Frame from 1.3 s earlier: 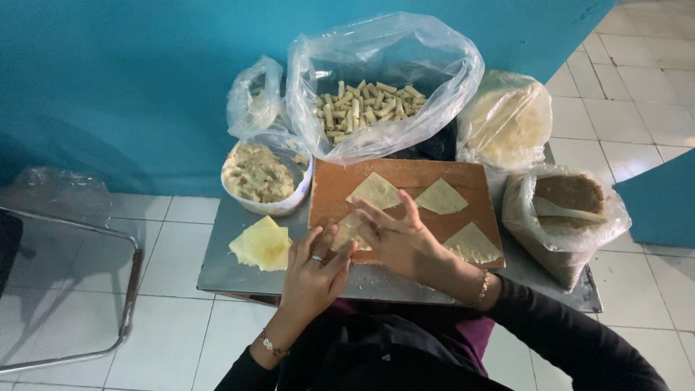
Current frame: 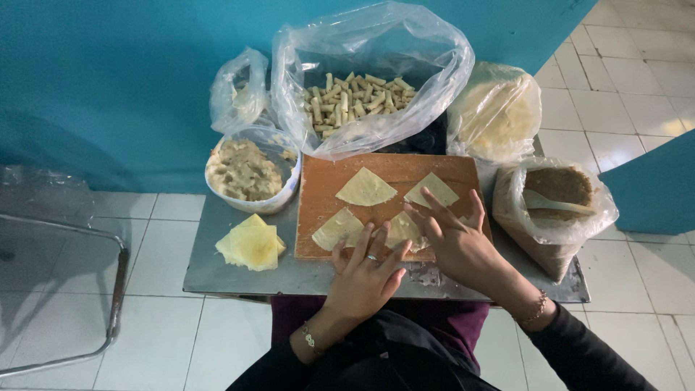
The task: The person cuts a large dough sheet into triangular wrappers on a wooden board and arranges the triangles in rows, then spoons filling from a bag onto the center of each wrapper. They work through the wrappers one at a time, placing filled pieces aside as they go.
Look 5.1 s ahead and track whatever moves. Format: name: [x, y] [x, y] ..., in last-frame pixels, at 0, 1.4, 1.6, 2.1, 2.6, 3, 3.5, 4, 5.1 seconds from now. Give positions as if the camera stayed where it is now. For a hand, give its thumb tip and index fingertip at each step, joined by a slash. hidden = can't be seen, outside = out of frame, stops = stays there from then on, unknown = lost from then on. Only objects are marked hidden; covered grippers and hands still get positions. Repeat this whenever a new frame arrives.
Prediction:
left hand: [402, 271]/[406, 241] [387, 270]/[396, 254] [375, 267]/[378, 250] [347, 264]/[344, 252] [365, 266]/[364, 253] [453, 279]/[458, 255] [449, 280]/[459, 253] [447, 281]/[458, 254] [444, 280]/[459, 260]
right hand: [432, 243]/[411, 207] [428, 250]/[417, 228] [425, 246]/[413, 221] [361, 258]/[346, 234] [448, 247]/[420, 214] [472, 263]/[475, 232] [487, 258]/[488, 237] [460, 262]/[459, 226] [470, 263]/[477, 245]

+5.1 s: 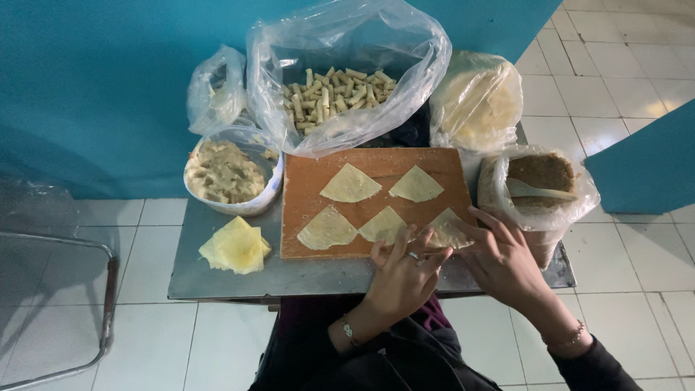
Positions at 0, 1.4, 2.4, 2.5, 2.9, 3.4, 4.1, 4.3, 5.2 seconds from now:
left hand: [436, 271]/[449, 250] [432, 268]/[433, 249] [430, 268]/[433, 235] stops
right hand: [461, 253]/[466, 235] [462, 254]/[460, 224] [470, 268]/[465, 243] [479, 264]/[472, 238] [462, 269]/[455, 238] [458, 272]/[454, 238] [475, 261]/[459, 235] [476, 271]/[463, 240] [454, 274]/[465, 225]

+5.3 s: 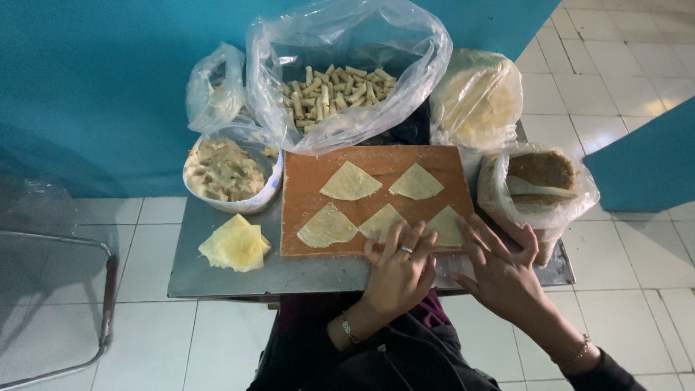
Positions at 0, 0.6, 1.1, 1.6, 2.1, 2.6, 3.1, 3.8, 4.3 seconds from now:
left hand: [431, 263]/[432, 234] [430, 259]/[427, 222] [389, 279]/[398, 280] [384, 266]/[386, 260] [386, 266]/[387, 257] [412, 237]/[412, 216] [421, 211]/[415, 195] [418, 209]/[416, 188] [417, 208]/[414, 194]
right hand: [451, 276]/[460, 231] [441, 286]/[444, 247] [300, 176]/[280, 162] [219, 199]/[210, 174] [231, 185]/[237, 169] [441, 149]/[433, 124] [437, 167]/[431, 148] [447, 187]/[430, 160] [446, 194]/[415, 174]

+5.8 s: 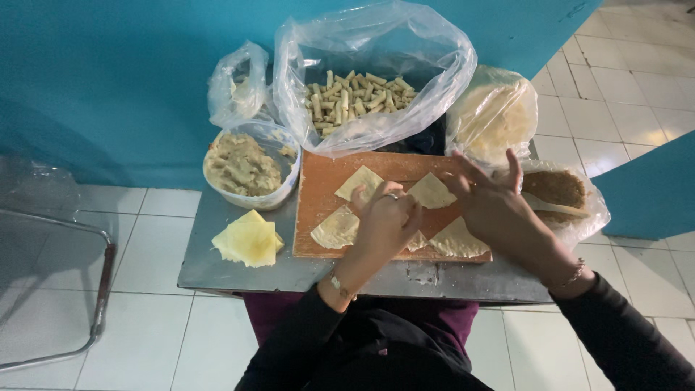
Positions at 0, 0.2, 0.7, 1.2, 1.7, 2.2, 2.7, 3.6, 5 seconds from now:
left hand: [417, 207]/[412, 210] [367, 205]/[365, 203] [358, 207]/[354, 202] [355, 204]/[352, 204] [354, 205]/[354, 205] [355, 205]/[354, 202] [354, 208]/[354, 207] [206, 262]/[198, 243] [230, 240]/[221, 229]
right hand: [477, 207]/[450, 175] [432, 205]/[431, 189] [395, 201]/[382, 180] [379, 205]/[362, 171] [371, 219]/[368, 188] [363, 223]/[357, 192] [381, 210]/[385, 186] [296, 224]/[283, 200] [305, 230]/[289, 207]

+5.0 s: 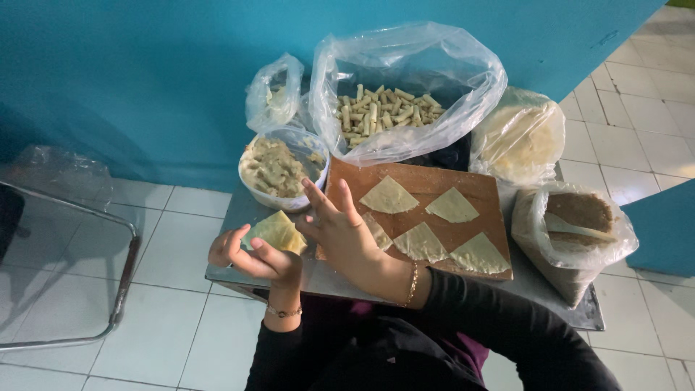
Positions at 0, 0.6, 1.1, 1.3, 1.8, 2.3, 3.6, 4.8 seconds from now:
right hand: [324, 236]/[309, 212] [302, 252]/[279, 210] [341, 237]/[326, 194] [406, 202]/[375, 174] [456, 213]/[417, 208] [433, 276]/[439, 246] [418, 312]/[428, 251] [485, 301]/[487, 259]

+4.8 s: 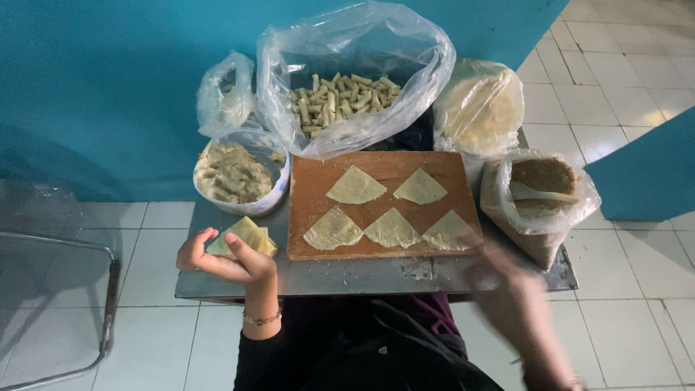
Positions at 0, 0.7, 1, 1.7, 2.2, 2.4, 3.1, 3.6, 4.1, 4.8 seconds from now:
pale plastic spoon: [541, 195] [541, 182] [545, 182] [546, 192] [530, 184] [466, 200] [425, 221] [424, 221] [423, 221] [430, 218]
left hand: [227, 233]/[210, 231] [224, 232]/[212, 230] [224, 233]/[211, 230] [225, 232]/[211, 231] [252, 230]/[249, 221] [323, 232]/[328, 215] [377, 252]/[389, 229] [379, 253]/[389, 229] [382, 254]/[386, 232] [376, 247]/[379, 234]
right hand: [468, 274]/[465, 234] [555, 185]/[559, 184] [577, 184]/[580, 187] [586, 179]/[581, 185] [568, 176]/[563, 184] [504, 192]/[500, 191] [452, 216]/[453, 213] [450, 217]/[453, 214] [448, 217]/[450, 213] [457, 212]/[460, 212]

